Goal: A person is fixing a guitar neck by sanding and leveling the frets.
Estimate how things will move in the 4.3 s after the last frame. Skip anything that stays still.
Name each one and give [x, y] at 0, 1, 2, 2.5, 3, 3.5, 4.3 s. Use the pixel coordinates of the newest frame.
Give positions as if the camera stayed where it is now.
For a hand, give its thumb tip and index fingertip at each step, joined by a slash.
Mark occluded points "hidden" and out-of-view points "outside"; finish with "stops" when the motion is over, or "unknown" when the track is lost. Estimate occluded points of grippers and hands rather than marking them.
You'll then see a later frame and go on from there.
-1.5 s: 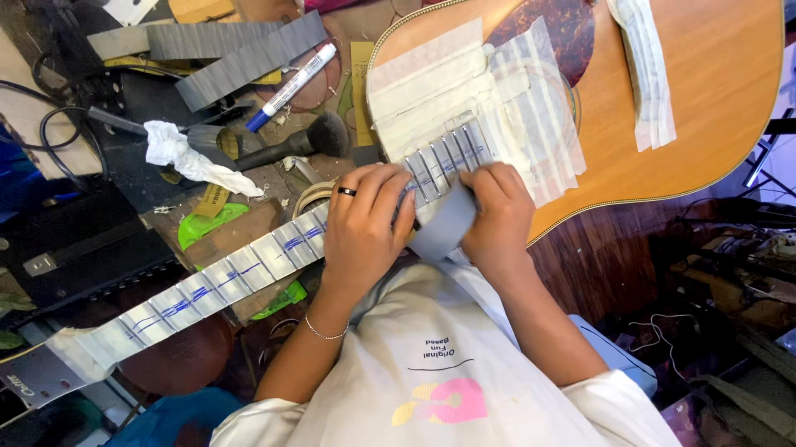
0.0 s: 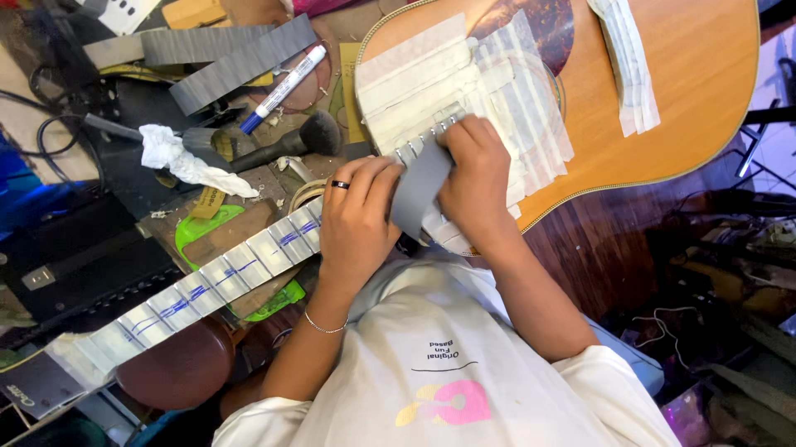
grey sandpaper strip: [419, 186] [443, 225] [403, 166] [430, 188] [445, 224] [442, 216] [450, 233]
left hand: [401, 180]/[400, 166] [402, 180]/[401, 166] [396, 188]/[399, 173] [400, 185]/[400, 174] [405, 185]/[404, 166] [416, 207]/[429, 171] [425, 195]/[429, 175]
right hand: [449, 149]/[448, 152] [454, 176]/[461, 180] [436, 137]/[447, 141] [442, 148]/[450, 153] [447, 169]/[456, 176] [449, 169]/[458, 175] [449, 179]/[460, 188]

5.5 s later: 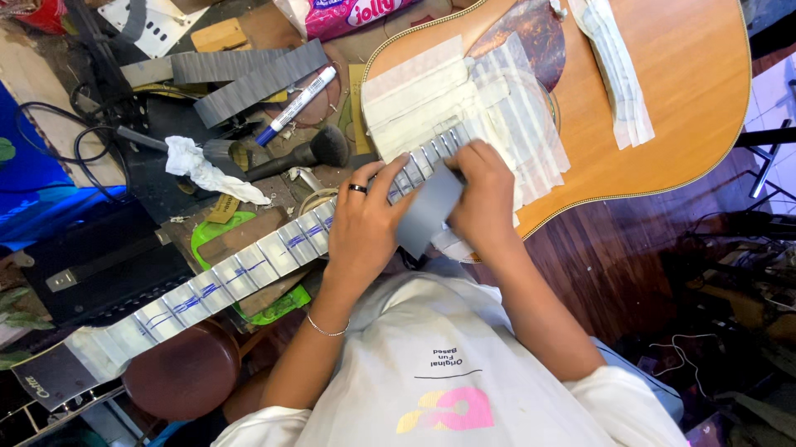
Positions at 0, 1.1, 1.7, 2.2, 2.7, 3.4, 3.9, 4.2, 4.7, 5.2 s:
grey sandpaper strip: [429, 209] [396, 181] [442, 243] [437, 226] [419, 209] [433, 220] [417, 194] [439, 231] [423, 207] [401, 176]
left hand: [419, 200]/[418, 174] [420, 208]/[401, 164] [420, 200]/[421, 179] [423, 196]/[420, 174] [416, 194]/[411, 180] [420, 194]/[413, 170] [420, 200]/[406, 172] [421, 197]/[411, 172] [420, 201]/[408, 171] [422, 199]/[406, 160]
right hand: [438, 171]/[451, 174] [434, 149]/[441, 151] [450, 196]/[460, 200] [460, 184]/[458, 186] [462, 177]/[449, 169] [453, 182]/[452, 184] [449, 168]/[450, 168] [458, 187]/[454, 189] [455, 175]/[451, 171] [444, 151]/[443, 153]

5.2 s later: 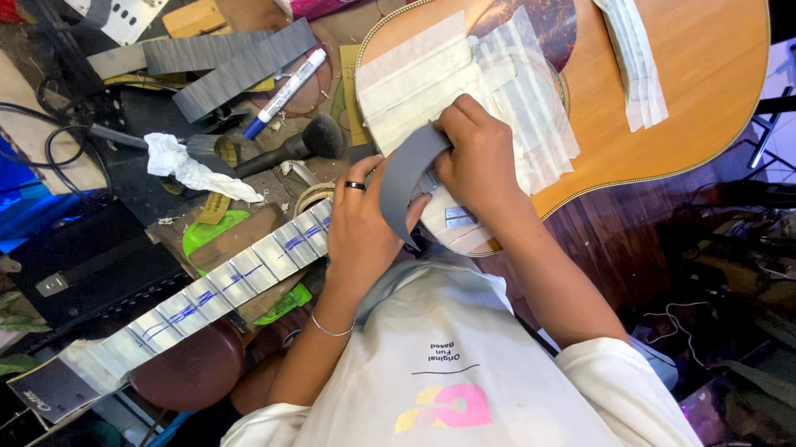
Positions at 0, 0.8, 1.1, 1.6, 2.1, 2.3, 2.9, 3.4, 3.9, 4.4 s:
grey sandpaper strip: [402, 171] [401, 177] [413, 210] [391, 167] [403, 220] [410, 215] [401, 203] [435, 254] [447, 247] [424, 232]
left hand: [426, 197]/[407, 157] [428, 201]/[405, 159] [424, 199]/[411, 168] [425, 201]/[412, 185] [426, 199]/[414, 182] [425, 200]/[413, 171] [423, 203]/[414, 183] [421, 196]/[413, 175] stops
right hand: [447, 142]/[446, 145] [447, 150]/[447, 150] [454, 158]/[452, 161] [447, 147]/[446, 152] [469, 175]/[457, 172] [466, 163]/[455, 160] [468, 176]/[455, 170] [461, 188]/[466, 191] [448, 180]/[452, 183] [442, 164]/[447, 171]

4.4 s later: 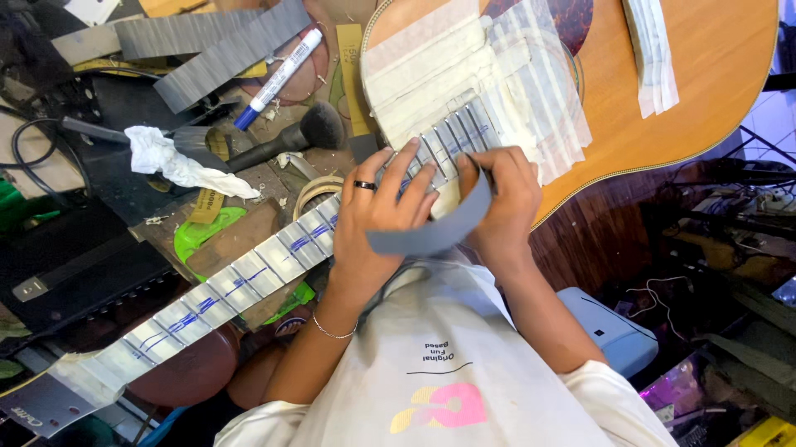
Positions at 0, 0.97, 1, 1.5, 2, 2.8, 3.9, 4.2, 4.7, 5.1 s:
grey sandpaper strip: [443, 230] [424, 177] [410, 179] [467, 217] [449, 199] [438, 183] [449, 196] [465, 225] [430, 176] [419, 168]
right hand: [462, 157]/[468, 165] [453, 138]/[468, 145] [453, 136]/[468, 144] [457, 159]/[471, 163] [455, 146]/[468, 150] [448, 135]/[463, 145] [455, 151]/[470, 158] [464, 167]/[478, 175] [448, 135]/[462, 141] [452, 139]/[466, 143]

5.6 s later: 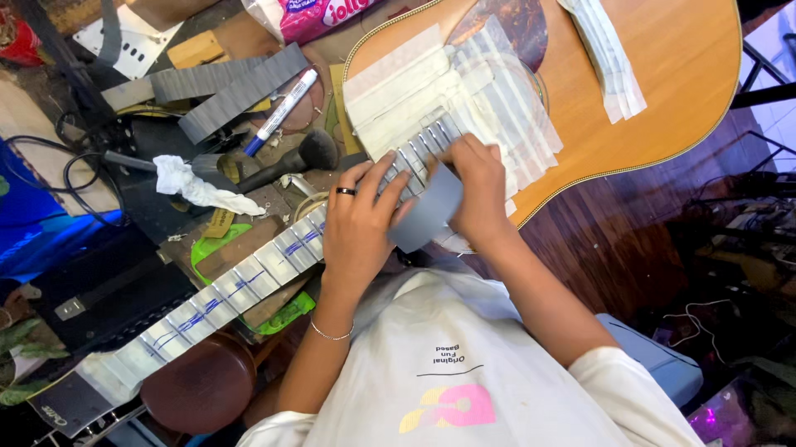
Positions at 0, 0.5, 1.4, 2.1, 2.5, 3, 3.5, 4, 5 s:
grey sandpaper strip: [429, 210] [453, 233] [444, 223] [424, 193] [428, 194] [439, 223] [422, 202] [450, 229] [406, 179]
right hand: [432, 164]/[443, 167] [443, 176]/[452, 180] [444, 171]/[452, 169] [432, 150]/[437, 152] [433, 155]/[441, 157] [438, 170]/[450, 177] [437, 162]/[445, 160] [451, 182]/[461, 183] [429, 145]/[435, 144]

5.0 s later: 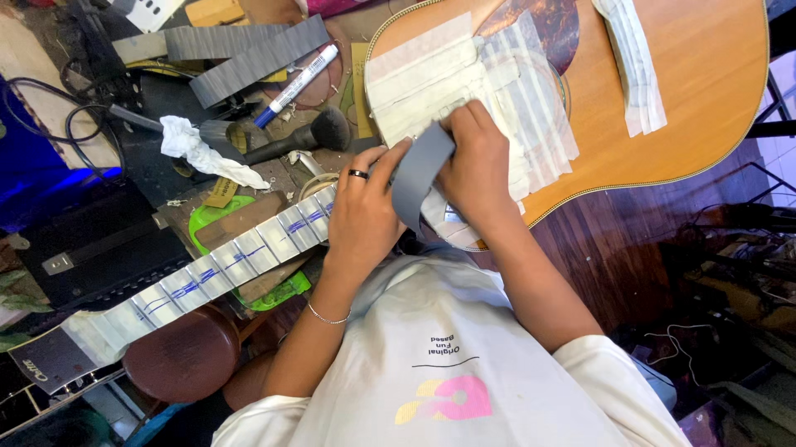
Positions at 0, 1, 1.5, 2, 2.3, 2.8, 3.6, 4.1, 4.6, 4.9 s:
grey sandpaper strip: [418, 170] [570, 253] [567, 329] [509, 339] [480, 334] [444, 307] [310, 282] [351, 285] [377, 299] [407, 290]
left hand: [417, 185]/[414, 162] [478, 246]/[472, 234] [463, 304]/[448, 288] [425, 347]/[405, 328] [401, 347]/[372, 329] [353, 307]/[334, 283] [224, 331]/[133, 348] [273, 314]/[183, 322] [312, 302]/[219, 299] [333, 297]/[242, 286]
right hand: [445, 139]/[451, 138] [496, 233]/[498, 237] [472, 320]/[464, 291] [440, 369]/[421, 357] [411, 367]/[392, 342] [356, 319]/[350, 289] [288, 327]/[268, 286] [303, 321]/[278, 286] [326, 318]/[305, 283] [346, 304]/[329, 261]

